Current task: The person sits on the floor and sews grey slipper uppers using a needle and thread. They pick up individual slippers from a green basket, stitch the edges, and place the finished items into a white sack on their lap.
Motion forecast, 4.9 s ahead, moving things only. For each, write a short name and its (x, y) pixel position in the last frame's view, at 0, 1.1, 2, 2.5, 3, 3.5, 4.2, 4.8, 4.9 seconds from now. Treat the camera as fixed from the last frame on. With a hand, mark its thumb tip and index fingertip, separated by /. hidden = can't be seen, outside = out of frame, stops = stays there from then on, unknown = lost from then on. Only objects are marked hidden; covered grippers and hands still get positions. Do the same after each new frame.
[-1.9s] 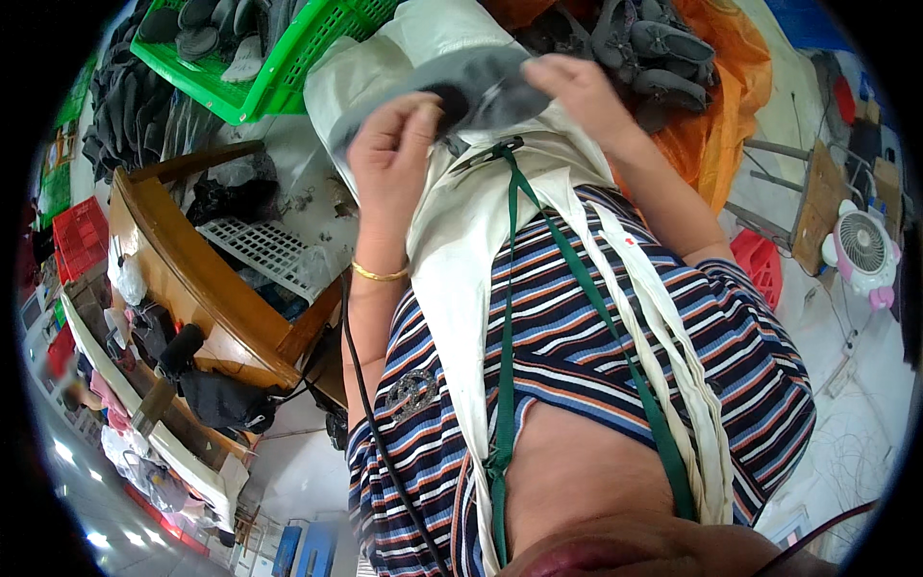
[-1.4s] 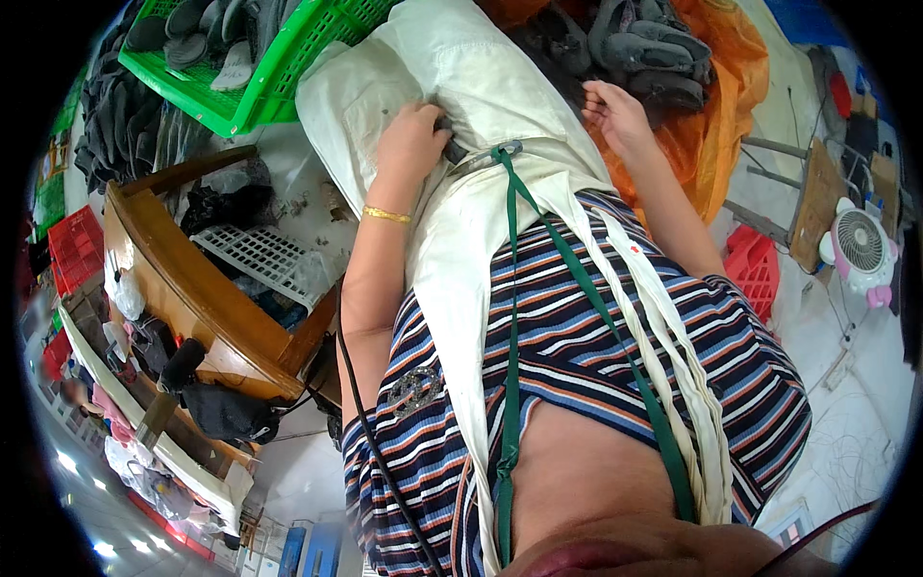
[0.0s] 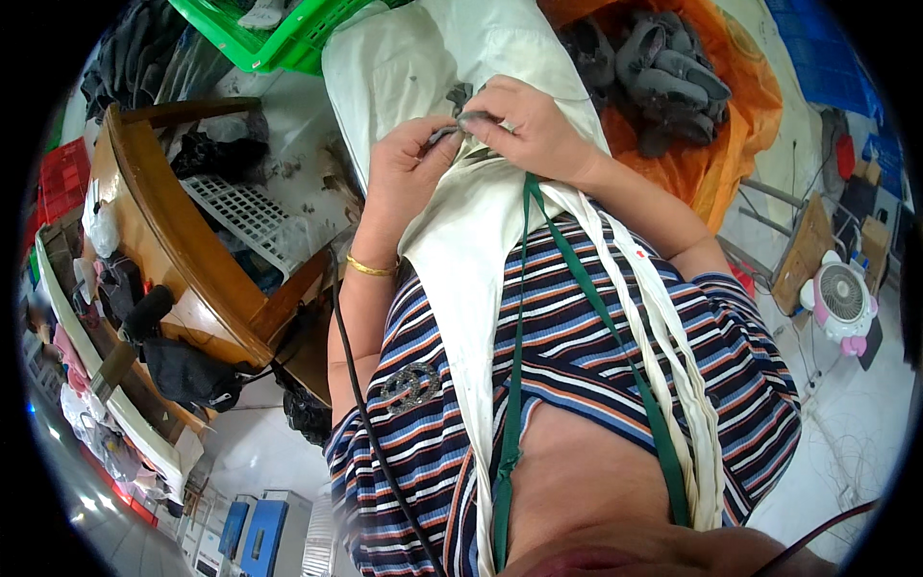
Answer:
grey fabric bow: (457, 128) (454, 163) (465, 183) (473, 179) (441, 136) (427, 69) (483, 36) (487, 26) (488, 25)
sewing needle with thread: hidden (479, 139) (472, 165) (528, 88) (594, 12) outside hidden hidden hidden
left hand: (454, 138)/(454, 126) (447, 168)/(445, 151) (461, 183)/(463, 165) (467, 183)/(469, 164) (457, 139)/(451, 126) (423, 75)/(416, 68) outside outside outside
right hand: (469, 130)/(467, 115) (490, 149)/(473, 147) (485, 167)/(472, 170) (477, 166)/(449, 140) (470, 140)/(465, 128) outside (491, 45)/(499, 37) (496, 36)/(505, 29) (495, 34)/(505, 28)

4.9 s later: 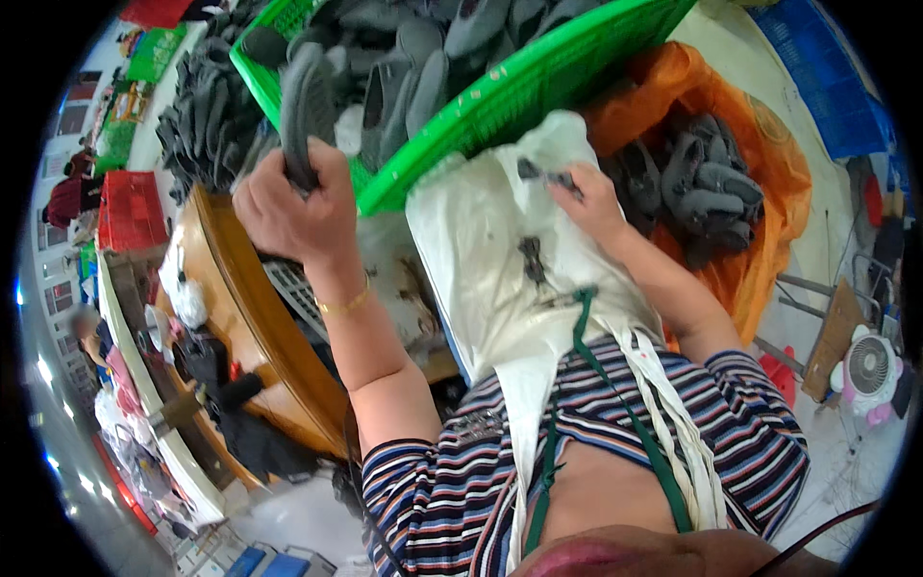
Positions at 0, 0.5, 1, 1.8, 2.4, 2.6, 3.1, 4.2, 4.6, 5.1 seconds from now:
grey slipper: (304, 113) (465, 268) (474, 306) (473, 272) (475, 269) (476, 269) (477, 269) (474, 272) (455, 232) (528, 248)
grey fabric bow: (545, 176) (546, 186) (524, 235) (478, 283) (478, 279) (480, 279) (483, 279) (484, 278) (495, 249) (504, 234)
sewing needle with thread: hidden hidden hidden hidden (507, 255) (491, 256) (496, 260) (527, 237) (541, 228) (598, 204)
left hand: (314, 141)/(301, 152) (532, 290)/(516, 284) (491, 301)/(481, 315) (465, 261)/(473, 251) (473, 256)/(477, 250) (476, 260)/(476, 253) (481, 261)/(479, 253) (497, 265)/(495, 255) (510, 248)/(496, 252) (524, 233)/(516, 231)
right hand: (551, 186)/(558, 179) (551, 200)/(553, 203) (539, 238)/(522, 245) (526, 272)/(529, 271) (521, 251)/(515, 252) (507, 262)/(503, 257) (507, 259)/(503, 257) (500, 250)/(499, 241) (536, 218)/(531, 228) (602, 197)/(600, 205)

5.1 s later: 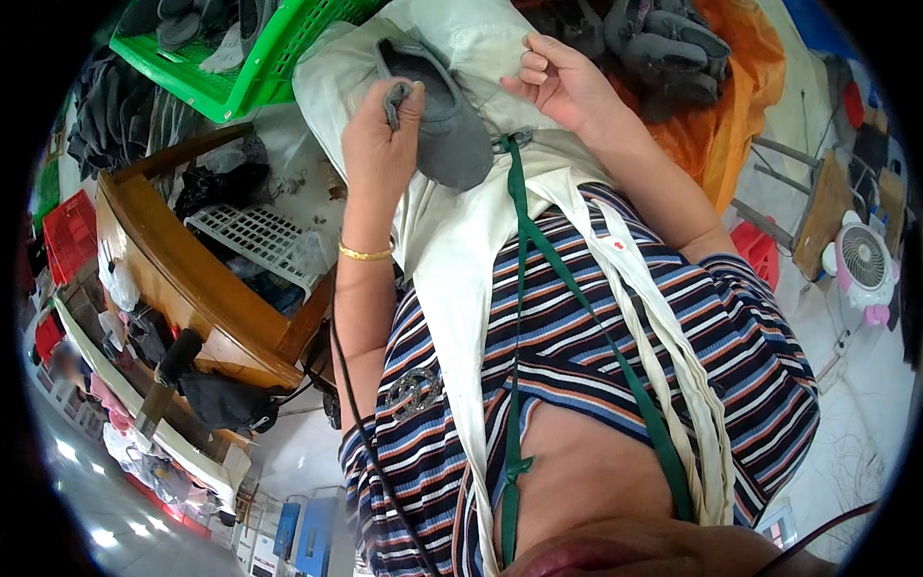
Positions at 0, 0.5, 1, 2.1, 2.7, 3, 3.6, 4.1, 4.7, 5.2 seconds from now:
grey fabric bow: (398, 101) (414, 138) (415, 139) (425, 141) (435, 136) (431, 134) (436, 142) (435, 145) (443, 136) (440, 149)
sewing needle with thread: (525, 45) (481, 84) (436, 131) (437, 141) hidden hidden hidden hidden hidden hidden
left hand: (424, 93)/(416, 95) (427, 143)/(428, 137) (401, 139)/(422, 134) (410, 141)/(423, 137) (433, 147)/(435, 144) (431, 144)/(436, 142) (429, 151)/(421, 142) (419, 157)/(411, 140) (447, 157)/(441, 149) (448, 160)/(444, 149)
right hand: (529, 36)/(528, 46) (611, 2)/(607, 10) (456, 138)/(449, 138) (457, 146)/(448, 147) (451, 147)/(452, 154) (451, 146)/(450, 151) (455, 155)/(444, 155) (454, 153)/(445, 150) (446, 148)/(437, 129) (449, 162)/(445, 152)

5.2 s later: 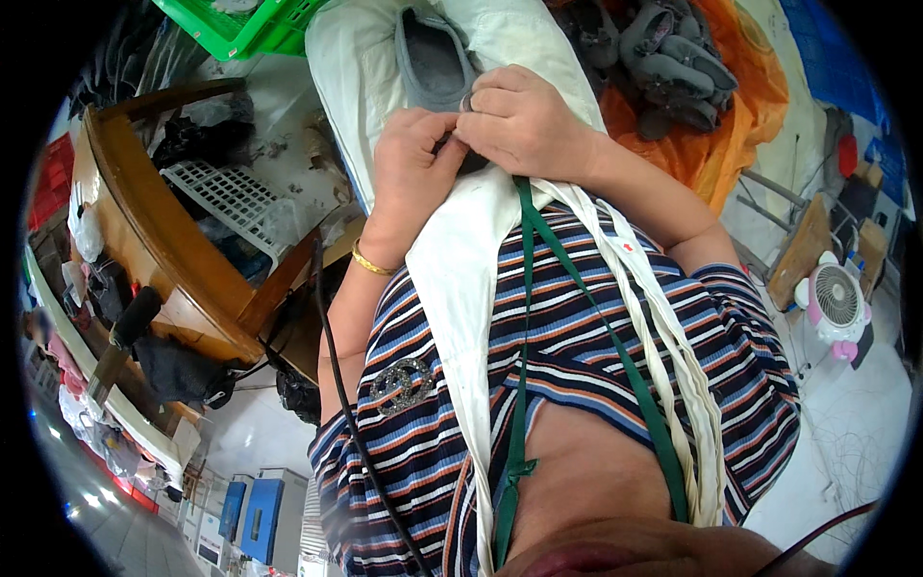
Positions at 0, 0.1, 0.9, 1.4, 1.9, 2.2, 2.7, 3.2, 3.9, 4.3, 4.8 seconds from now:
grey fabric bow: (457, 121) (458, 122) (462, 131) (467, 137) (465, 137) (465, 140) (467, 138) (468, 137) (466, 136) (461, 134) (452, 131)
sewing needle with thread: hidden hidden hidden (469, 122) (463, 124) (462, 128) (463, 125) (463, 122) (482, 73) (497, 35) (459, 120)
left hand: (462, 134)/(461, 122) (459, 137)/(458, 127) (456, 141)/(460, 127) (450, 153)/(462, 133) (448, 153)/(460, 134) (453, 152)/(456, 136) (451, 153)/(460, 134) (457, 149)/(460, 136) (456, 149)/(458, 134) (452, 146)/(448, 130) (446, 145)/(438, 131)
right hand: (467, 134)/(466, 123) (464, 151)/(468, 140) (551, 77)/(536, 77) (492, 123)/(479, 119) (487, 124)/(474, 123) (476, 124)/(469, 122) (447, 112)/(452, 104) (473, 122)/(480, 116) (427, 103)/(428, 103) outside (476, 120)/(472, 118)

